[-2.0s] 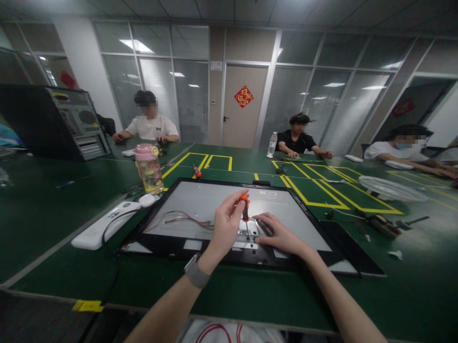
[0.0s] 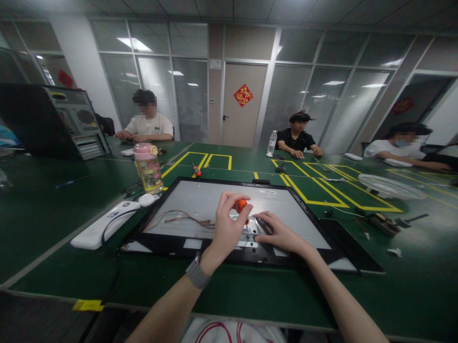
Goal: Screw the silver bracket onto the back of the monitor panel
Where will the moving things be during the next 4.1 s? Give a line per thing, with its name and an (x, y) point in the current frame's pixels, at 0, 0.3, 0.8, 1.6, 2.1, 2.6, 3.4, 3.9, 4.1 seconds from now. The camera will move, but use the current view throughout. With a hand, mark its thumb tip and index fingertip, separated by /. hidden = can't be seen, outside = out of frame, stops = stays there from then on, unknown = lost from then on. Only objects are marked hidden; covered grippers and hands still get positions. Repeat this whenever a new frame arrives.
left hand: (248, 205)/(250, 199) (244, 204)/(252, 197) (242, 202)/(250, 198) (236, 199)/(245, 195) (238, 199)/(246, 195) (239, 199)/(244, 197) (236, 199)/(244, 194) (243, 202)/(249, 197) (244, 203)/(250, 196)

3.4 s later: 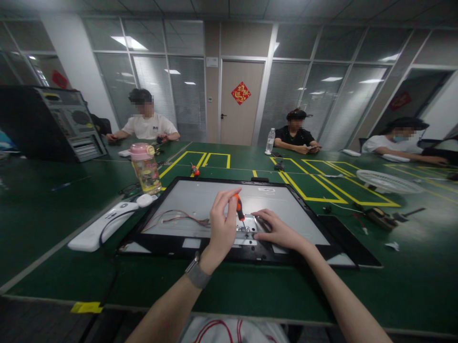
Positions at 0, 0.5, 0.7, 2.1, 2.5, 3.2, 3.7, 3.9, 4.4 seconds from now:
left hand: (234, 198)/(242, 192) (240, 200)/(247, 195) (241, 201)/(247, 195) (237, 202)/(248, 194) (241, 202)/(249, 194) (243, 202)/(246, 193) (240, 201)/(244, 194) (236, 199)/(243, 192) (235, 199)/(242, 191)

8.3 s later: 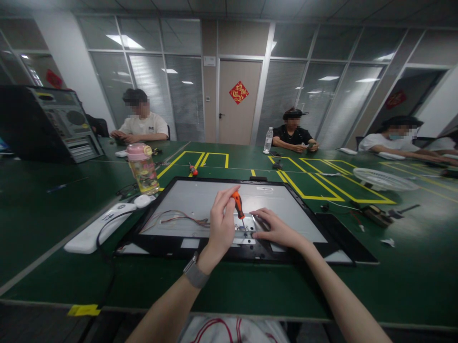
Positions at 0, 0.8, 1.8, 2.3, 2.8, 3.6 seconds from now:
right hand: (252, 236)/(248, 215) (253, 236)/(249, 215) (253, 236)/(248, 216) (253, 236)/(249, 215) (253, 236)/(248, 215) (318, 210)/(336, 217)

